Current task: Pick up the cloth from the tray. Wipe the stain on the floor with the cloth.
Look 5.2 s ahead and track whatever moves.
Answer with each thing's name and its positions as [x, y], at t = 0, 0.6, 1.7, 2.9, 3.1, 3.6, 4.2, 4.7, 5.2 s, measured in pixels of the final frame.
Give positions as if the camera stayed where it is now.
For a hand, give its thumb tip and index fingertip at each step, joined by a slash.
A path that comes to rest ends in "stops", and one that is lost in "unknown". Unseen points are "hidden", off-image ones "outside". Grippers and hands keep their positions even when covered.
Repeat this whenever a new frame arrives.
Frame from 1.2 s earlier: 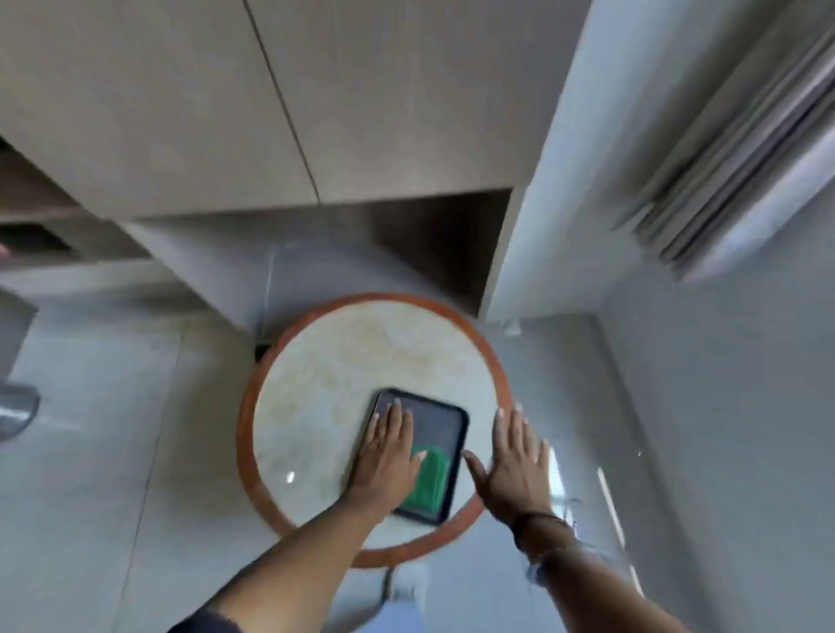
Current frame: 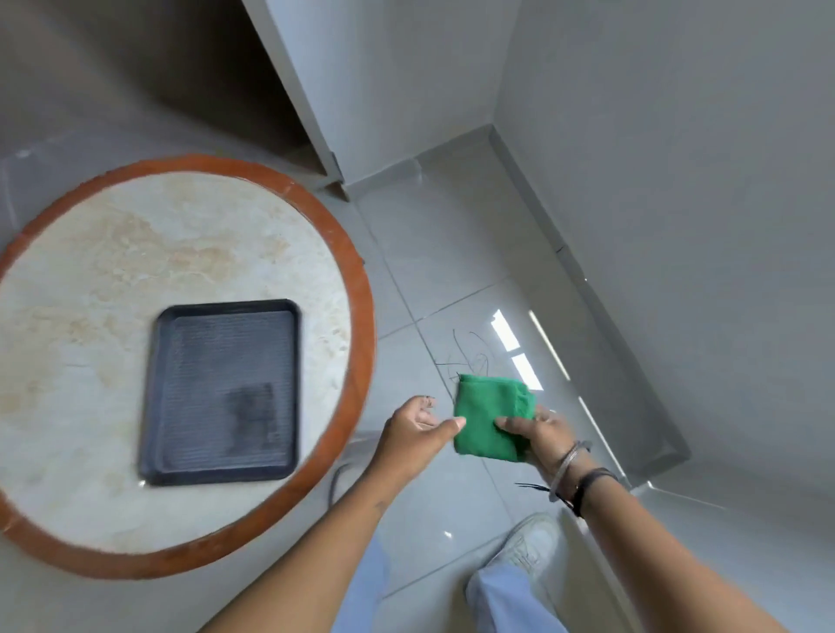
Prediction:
green cloth: [493, 416] [477, 381] [509, 347] [446, 359] [465, 369] [472, 389] [479, 404] [464, 377] [475, 403]
left hand: [463, 420]/[442, 408] [432, 417]/[414, 361] [434, 421]/[414, 362] [435, 420]/[414, 362] [435, 420]/[414, 361] [434, 420]/[414, 361] [418, 423]/[414, 362] [415, 420]/[415, 362] [436, 420]/[428, 390]
right hand: [495, 427]/[495, 414] [466, 412]/[477, 382] [477, 360]/[501, 345] [440, 399]/[442, 367] [463, 387]/[468, 360] [475, 424]/[474, 397] [478, 437]/[479, 414] [467, 415]/[464, 384] [484, 420]/[482, 418]

